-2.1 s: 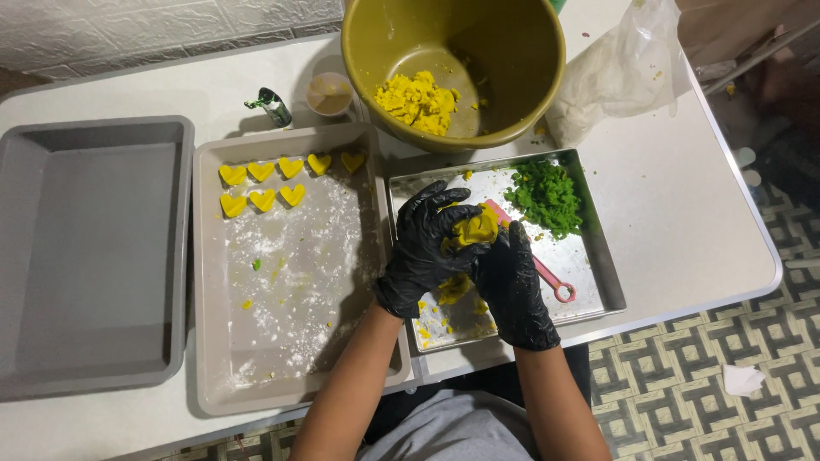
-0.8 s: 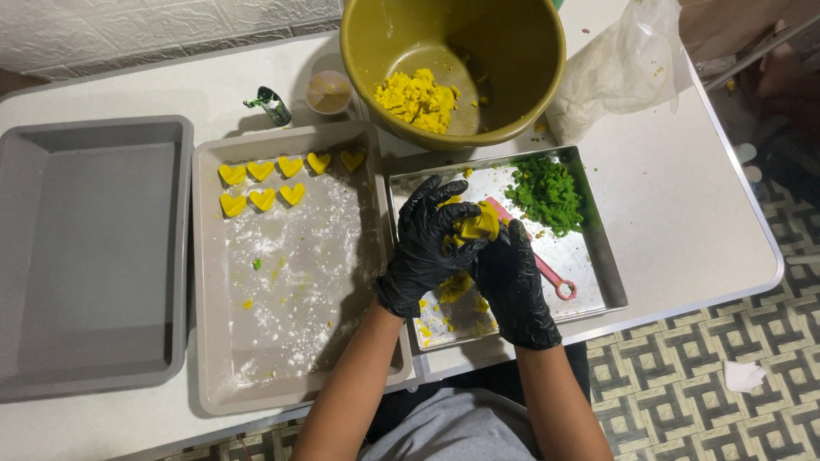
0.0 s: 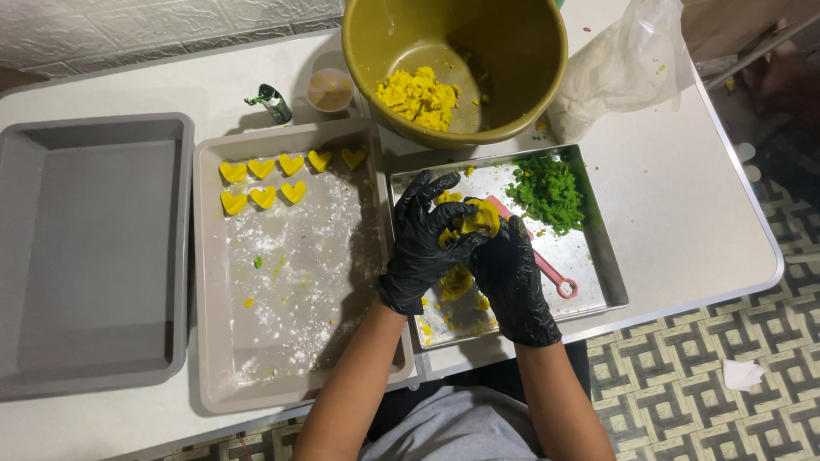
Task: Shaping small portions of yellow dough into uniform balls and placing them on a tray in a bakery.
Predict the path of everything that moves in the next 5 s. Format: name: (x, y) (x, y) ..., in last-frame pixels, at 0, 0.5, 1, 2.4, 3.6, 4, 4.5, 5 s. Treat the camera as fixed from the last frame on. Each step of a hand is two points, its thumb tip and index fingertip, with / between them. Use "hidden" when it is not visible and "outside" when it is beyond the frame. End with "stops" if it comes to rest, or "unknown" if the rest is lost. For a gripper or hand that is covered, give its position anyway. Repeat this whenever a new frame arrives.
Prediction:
right hand: (511, 204)/(479, 204) (519, 204)/(478, 200) (524, 209)/(482, 204) (488, 225)/(495, 209) (472, 228)/(479, 201) (485, 225)/(480, 212) (503, 209)/(473, 206) (495, 250)/(500, 229)

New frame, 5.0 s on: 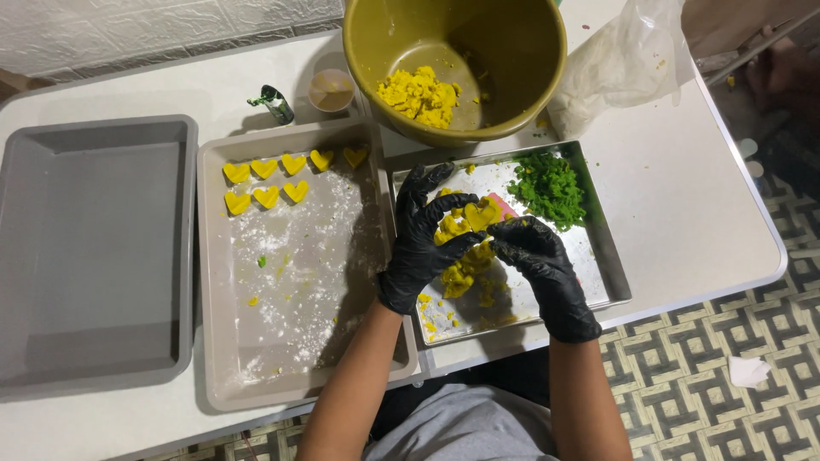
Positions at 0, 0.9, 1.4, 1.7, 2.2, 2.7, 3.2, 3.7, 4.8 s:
small metal heart-shaped cutter: (479, 218) (486, 224) (493, 236) (496, 239) (493, 234) (495, 234) hidden hidden (493, 231)
yellow dough heart: (479, 218) (486, 224) (493, 236) (496, 239) (490, 234) (494, 233) (498, 233) hidden (491, 231)
left hand: (481, 235)/(471, 196) (487, 246)/(480, 205) (493, 255)/(490, 215) (497, 256)/(495, 216) (493, 248)/(491, 215) (491, 246)/(491, 213) (494, 246)/(495, 214) (493, 248)/(492, 215) (491, 244)/(489, 210)
right hand: (497, 246)/(501, 224) (508, 223)/(514, 211) (512, 244)/(515, 220) (515, 250)/(521, 215) (502, 232)/(498, 214) (504, 226)/(496, 211) (486, 234)/(483, 213) (490, 230)/(487, 221) (510, 225)/(505, 217)

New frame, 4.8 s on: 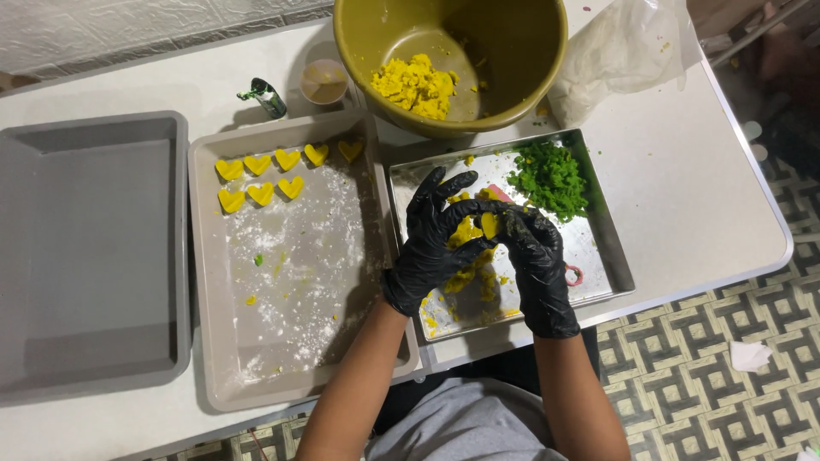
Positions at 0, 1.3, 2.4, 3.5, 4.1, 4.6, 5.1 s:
small metal heart-shaped cutter: (492, 225) (320, 183) stops
yellow dough heart: (489, 225) (325, 176) (323, 174) (320, 175) stops
left hand: (490, 239)/(487, 204) (330, 192)/(303, 168) (318, 196)/(301, 170) (318, 198)/(301, 171) (316, 196)/(301, 174) (318, 200)/(304, 174) (318, 202)/(305, 176)
right hand: (509, 218)/(504, 209) (344, 204)/(348, 162) (324, 207)/(311, 183) (330, 206)/(321, 173) (334, 204)/(328, 174) (329, 206)/(321, 177) (324, 210)/(315, 182)

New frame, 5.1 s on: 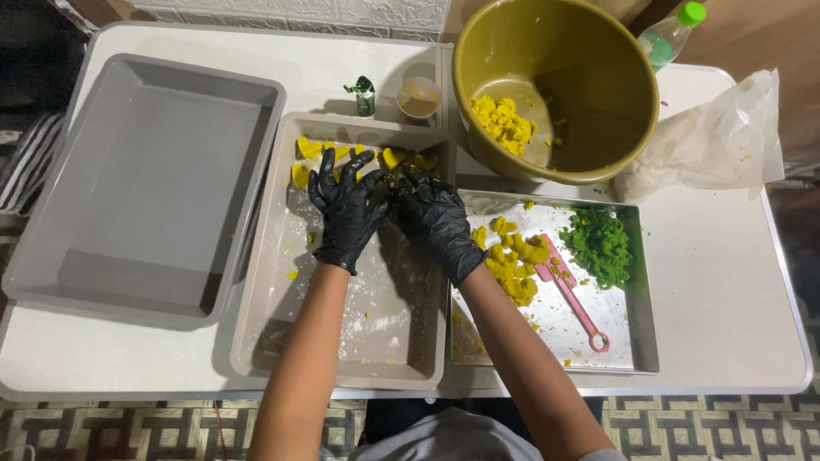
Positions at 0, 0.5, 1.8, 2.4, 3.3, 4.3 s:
small metal heart-shaped cutter: (391, 184) (389, 185) (389, 186) (388, 186) hidden (385, 146)
left hand: (385, 203)/(383, 175) (387, 200)/(384, 174) (388, 200)/(383, 174) (388, 200)/(384, 175) (351, 157)/(330, 143) (390, 162)/(369, 135)
right hand: (387, 211)/(388, 184) (390, 191)/(405, 161) (399, 211)/(402, 177) (391, 197)/(398, 177) (398, 213)/(396, 197) (562, 306)/(565, 265)

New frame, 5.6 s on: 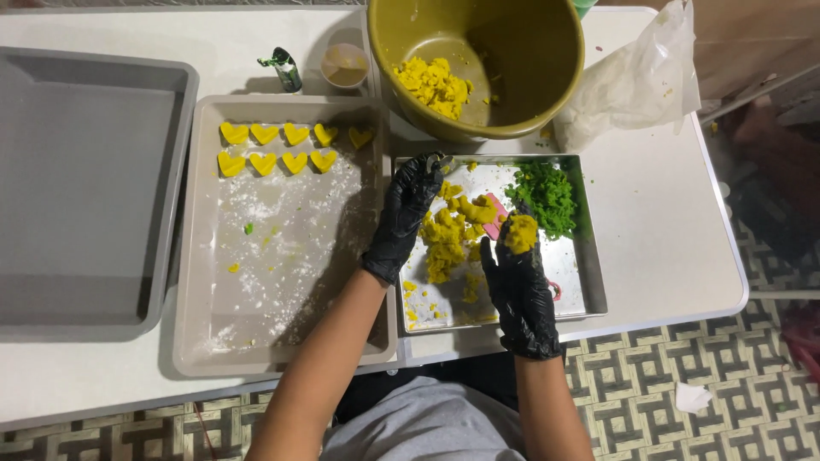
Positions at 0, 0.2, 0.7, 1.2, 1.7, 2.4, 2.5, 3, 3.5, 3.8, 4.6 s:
rounded lump of yellow dough: (520, 233) (533, 239) (541, 243) (506, 238) (523, 217) (537, 234) (545, 240) (526, 212) (526, 233) (531, 218) (533, 223)
left hand: (414, 176)/(426, 159) (407, 180)/(421, 161) (419, 178)/(426, 161) (416, 182)/(424, 158) (408, 169)/(422, 155) (395, 169)/(420, 153) stops
right hand: (528, 239)/(522, 213) (556, 246)/(525, 226) (550, 224)/(529, 241) (486, 238)/(491, 219) (514, 206)/(517, 193) (552, 213)/(540, 209) (566, 212)/(554, 208) (524, 188)/(520, 183) (547, 195)/(522, 220) (550, 200)/(518, 184) (560, 201)/(516, 183)

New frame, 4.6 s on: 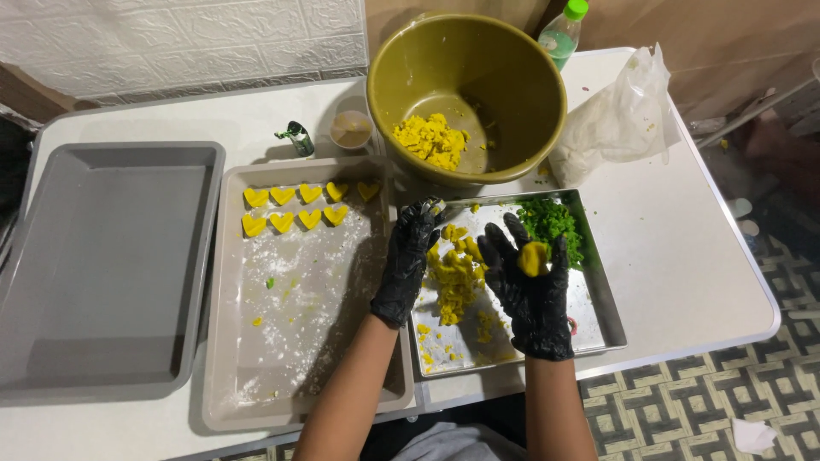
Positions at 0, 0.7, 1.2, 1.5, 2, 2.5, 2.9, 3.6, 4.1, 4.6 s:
rounded lump of yellow dough: (533, 259) (525, 248) (513, 249) (525, 274) (524, 258) (493, 248) (535, 270) (531, 268) (532, 249) (504, 256)
right hand: (555, 237)/(513, 223) (558, 234)/(527, 225) (546, 232)/(506, 226) (549, 239)/(535, 259) (543, 239)/(517, 222) (522, 241)/(507, 240) (562, 247)/(542, 247) (567, 246)/(549, 276) (549, 237)/(530, 224) (534, 237)/(509, 235)

